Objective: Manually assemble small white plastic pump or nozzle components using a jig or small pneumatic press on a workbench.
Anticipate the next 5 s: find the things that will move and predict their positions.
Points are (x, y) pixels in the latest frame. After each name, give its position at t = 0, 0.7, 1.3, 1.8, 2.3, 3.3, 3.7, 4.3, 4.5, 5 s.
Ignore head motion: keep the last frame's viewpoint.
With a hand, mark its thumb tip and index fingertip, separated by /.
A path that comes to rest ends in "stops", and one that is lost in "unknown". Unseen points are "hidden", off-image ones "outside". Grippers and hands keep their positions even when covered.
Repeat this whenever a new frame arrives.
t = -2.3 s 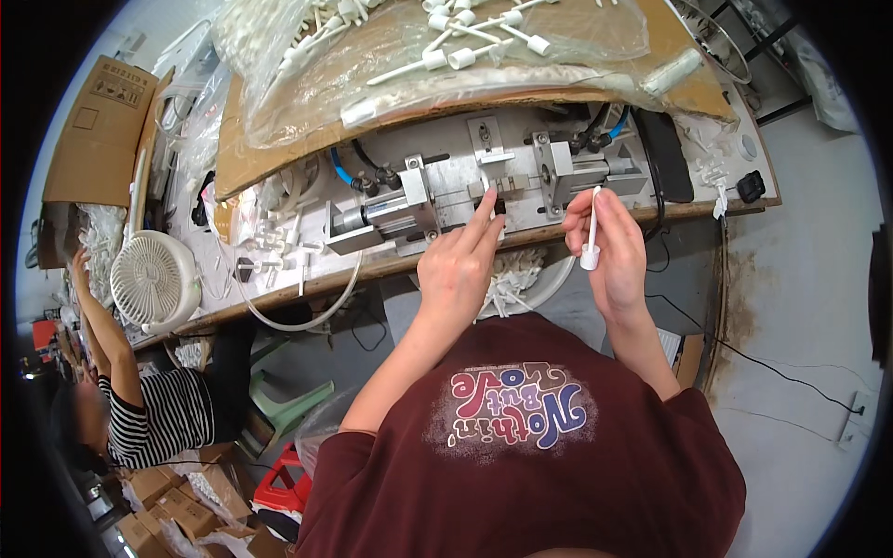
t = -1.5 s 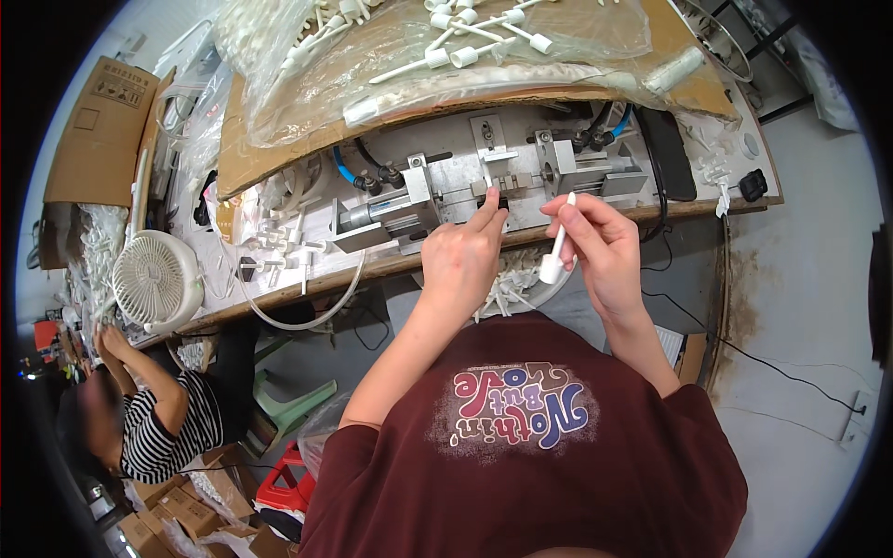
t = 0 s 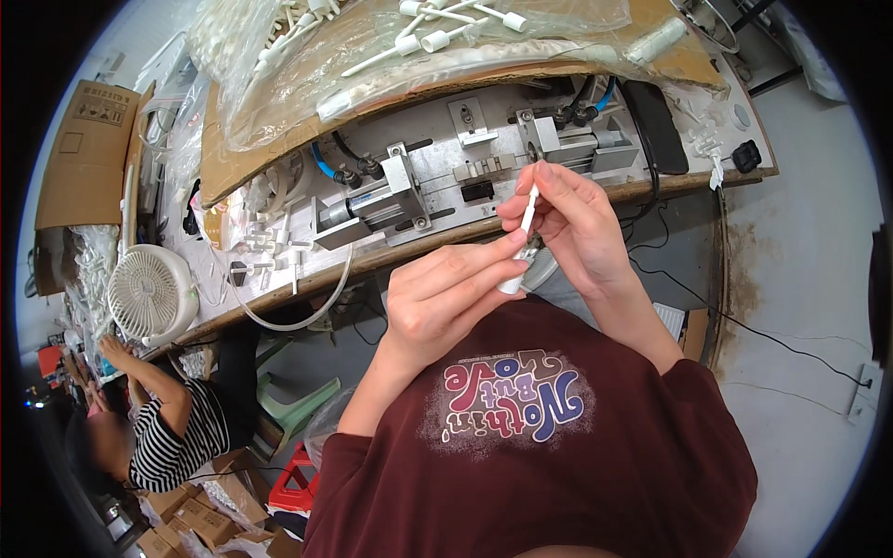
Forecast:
white plastic nozzle tube: (525, 230) (478, 184) (473, 168) (472, 166) (492, 231) hidden hidden hidden hidden hidden
white plastic nozzle tube: hidden hidden hidden hidden hidden hidden hidden (476, 104) (492, 186) (474, 200)
white plastic nozzle tube: hidden hidden hidden hidden hidden hidden hidden (495, 20) (490, 115) (546, 129)
white plastic nozzle tube: hidden hidden hidden hidden hidden hidden hidden (518, 26) (511, 108) (569, 135)
white plastic nozzle tube: hidden hidden hidden hidden hidden hidden outside (554, 62) (549, 151) (589, 168)
left hand: (514, 290)/(517, 259) (488, 228)/(483, 204) (487, 222)/(484, 200) (486, 222)/(484, 199) (502, 268)/(494, 242) (491, 294)/(491, 252) (494, 294)/(495, 250) (477, 232)/(450, 177) (477, 230)/(469, 181) (484, 238)/(480, 210)
right hand: (546, 168)/(514, 189) (526, 196)/(516, 179) (528, 211)/(518, 201) (532, 207)/(522, 196) (517, 163)/(507, 147) (468, 19)/(440, 6) (478, 4)/outside (499, 58)/(475, 64) (497, 150)/(475, 157) (550, 153)/(524, 165)

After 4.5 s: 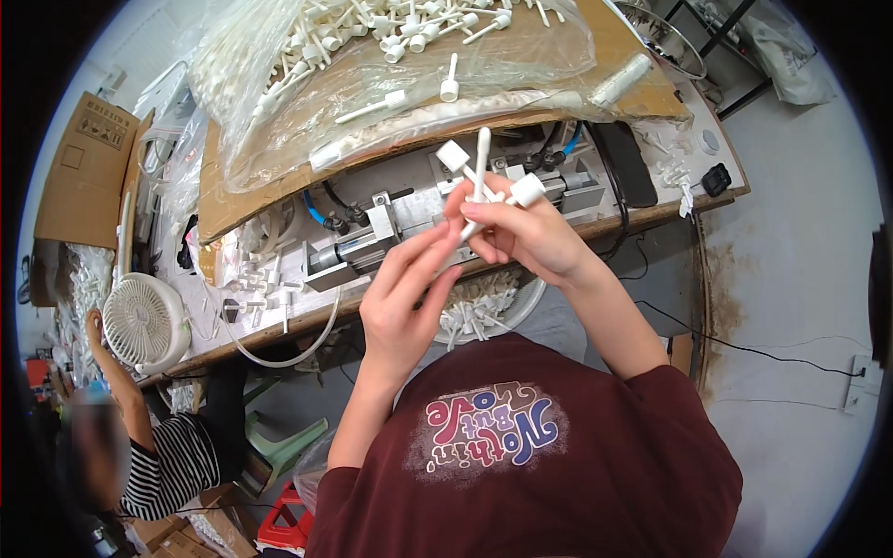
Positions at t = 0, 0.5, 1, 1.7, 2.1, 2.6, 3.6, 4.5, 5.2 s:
white plastic nozzle tube: (466, 233) (452, 245) (450, 212) (450, 216) hidden hidden hidden hidden hidden
white plastic nozzle tube: (463, 167) (514, 177) (510, 206) (496, 241) (478, 273) (484, 275) (450, 211) (451, 211) hidden
white plastic nozzle tube: (481, 160) (536, 181) (530, 209) (511, 239) (491, 267) (504, 223) (532, 227) (531, 226) (496, 245)
white plastic nozzle tube: (516, 198) (554, 210) (551, 234) (540, 259) (525, 273) (545, 239) (561, 235) (560, 235) (526, 248)
left hand: (454, 273)/(445, 228) (462, 280)/(457, 255) (466, 262)/(465, 240) (472, 269)/(464, 240) (468, 280)/(471, 252) (469, 310)/(470, 272) (466, 265)/(463, 244) (464, 266)/(463, 245) (495, 285)/(493, 262)
right hand: (469, 199)/(450, 206) (518, 199)/(496, 211) (516, 229)/(501, 247) (507, 264)/(505, 283) (494, 287)/(495, 305) (520, 236)/(510, 257) (542, 228)/(521, 245) (538, 229)/(520, 243) (505, 245)/(484, 250)

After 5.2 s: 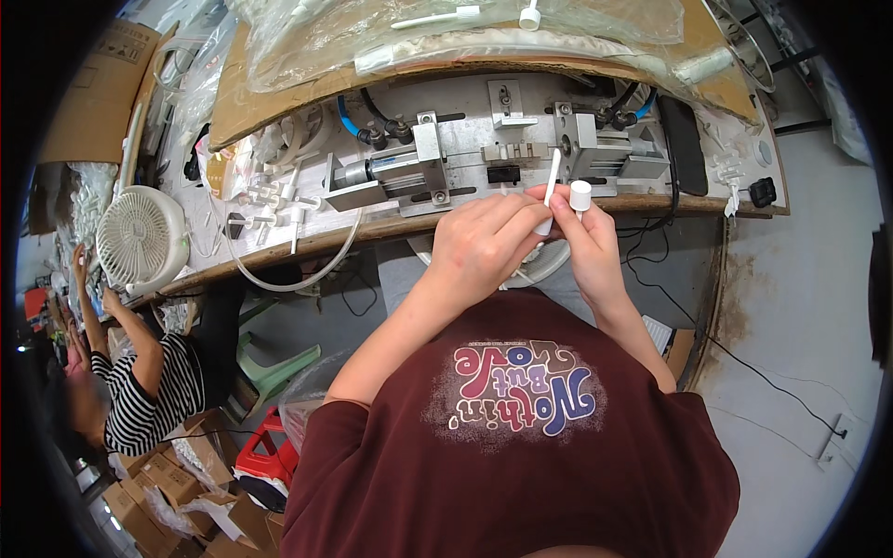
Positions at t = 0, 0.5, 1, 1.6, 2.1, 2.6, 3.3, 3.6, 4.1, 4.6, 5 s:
white plastic nozzle tube: (550, 193) (503, 146) (504, 146) (514, 207) hidden hidden hidden hidden hidden hidden hidden
white plastic nozzle tube: (580, 204) (605, 197) (602, 180) (558, 185) (506, 163) (501, 153) hidden hidden hidden hidden hidden
left hand: (540, 235)/(546, 210) (507, 211)/(509, 187) (506, 207)/(509, 185) (510, 259)/(512, 231) (520, 284)/(516, 258) (520, 271)/(517, 259) (501, 261)/(500, 255) (489, 259)/(494, 250) (482, 261)/(485, 254) (492, 263)/(493, 257) (494, 271)/(496, 261)
right hand: (559, 195)/(533, 195) (614, 183)/(567, 186) (593, 190)/(596, 165) (547, 219)/(550, 186) (509, 209)/(507, 188) (510, 208)/(507, 190) (516, 185)/(523, 151) outside outside outside (541, 10)/outside

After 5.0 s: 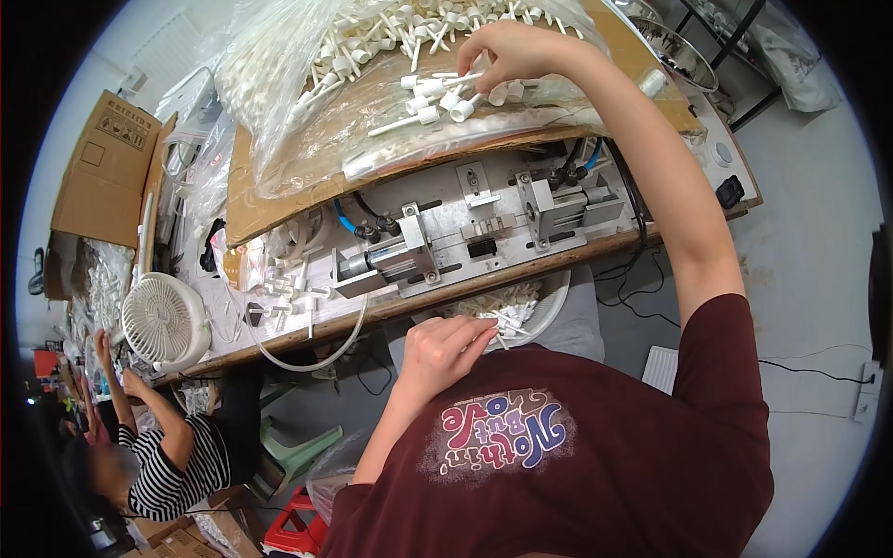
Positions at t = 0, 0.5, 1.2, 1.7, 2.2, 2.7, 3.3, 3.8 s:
white plastic nozzle tube: hidden hidden (392, 65) (428, 183) (468, 254) (478, 231) stops
white plastic nozzle tube: hidden hidden (411, 57) (454, 167) (516, 235) (525, 243) (525, 249) (514, 258)
white plastic nozzle tube: hidden hidden (427, 58) (481, 172) (536, 238) (544, 248) (546, 252) (533, 263)
white plastic nozzle tube: hidden (422, 77) (440, 43) (495, 149) (552, 229) (560, 238) (562, 243) (551, 257)
left hand: (486, 334)/(487, 325) (495, 339)/(494, 329) (497, 346)/(495, 331) (447, 287)/(433, 251) (479, 290)/(475, 261) (489, 278)/(487, 257) (489, 276)/(488, 256) (519, 294)/(513, 252)
right hand: (486, 92)/(468, 72) (456, 94)/(409, 65) (440, 66)/(428, 51) (482, 164)/(472, 147) (535, 231)/(521, 213) (551, 239)/(528, 220) (543, 244)/(531, 224) (536, 256)/(525, 237)

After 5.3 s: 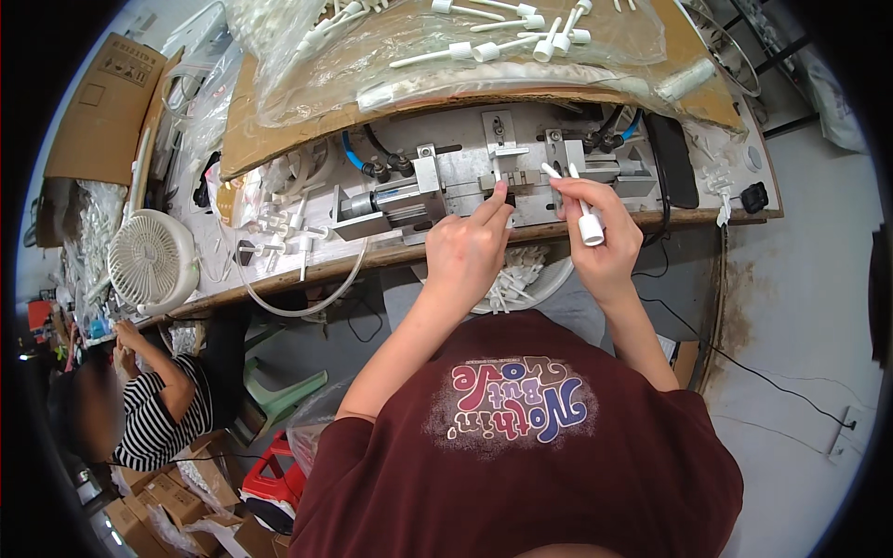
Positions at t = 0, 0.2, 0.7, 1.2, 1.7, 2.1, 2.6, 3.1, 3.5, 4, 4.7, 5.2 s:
white plastic nozzle tube: (586, 213) (577, 216) (525, 214) (497, 176) (497, 176) (509, 248) hidden hidden hidden hidden hidden hidden
white plastic nozzle tube: (555, 176) (553, 178) (567, 194) (582, 212) (541, 200) (518, 198) (496, 184) (498, 211) hidden hidden hidden hidden
white plastic nozzle tube: (724, 212) (724, 212) (724, 212) (724, 212) (724, 212) (724, 212) (724, 212) (724, 212) (724, 212) (718, 205) (711, 196) (531, 248)
left hand: (504, 234)/(506, 213) (512, 238)/(508, 209) (529, 256)/(527, 224) (503, 230)/(506, 210) (502, 233)/(503, 212) (509, 277)/(510, 255) (518, 308)/(519, 280) (506, 304)/(504, 289) (485, 305)/(483, 293) (493, 301)/(492, 293) (504, 299)/(504, 294) (516, 232)/(516, 243)
right hand: (565, 202)/(563, 186) (563, 208)/(560, 186) (544, 213)/(546, 178) (559, 220)/(563, 179) (533, 241)/(540, 210) (522, 237)/(525, 213) (508, 233)/(507, 216) (507, 34)/(510, 23) outside (730, 114)/(723, 111) (707, 182)/(717, 184) (540, 255)/(541, 244)

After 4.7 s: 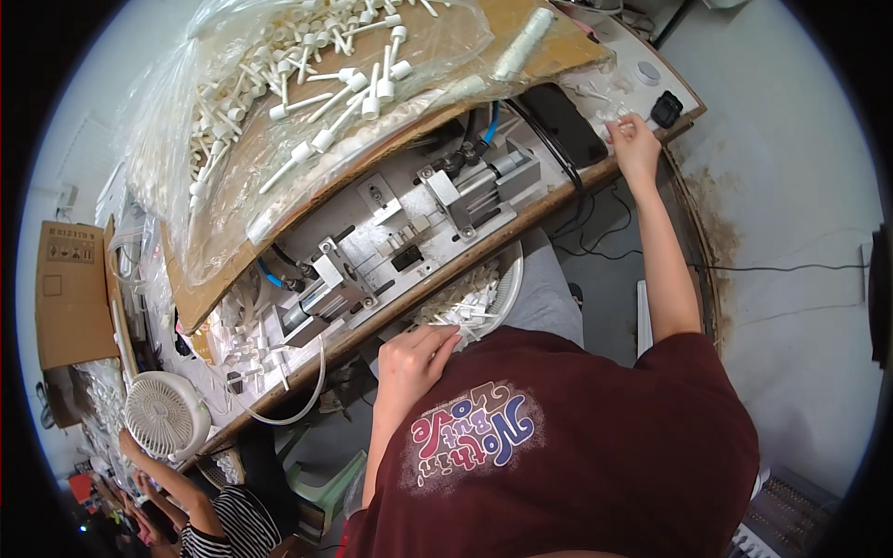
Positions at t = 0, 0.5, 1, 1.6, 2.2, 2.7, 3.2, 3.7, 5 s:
white plastic nozzle tube: (618, 137) (442, 293) (404, 312) (398, 290) (396, 263) (395, 234) (396, 233) (397, 279) hidden
bunch of white plastic nozzle tubes: hidden (375, 98) (375, 98) (375, 98) (381, 93) (405, 63) (430, 79) (429, 211) (474, 244)
left hand: (456, 338)/(453, 334) (419, 287)/(428, 294) (376, 286)/(376, 317) (387, 288)/(388, 293) (414, 293)/(403, 274) (425, 281)/(417, 261) (428, 282)/(419, 261) (423, 285)/(398, 260) (426, 283)/(418, 263)
right hand: (609, 126)/(620, 122) (448, 297)/(448, 286) (427, 312)/(424, 298) (421, 285)/(423, 276) (391, 70)/(370, 67) (389, 73)/(390, 59) (431, 64)/(417, 67) (434, 244)/(427, 227) (457, 240)/(465, 230)

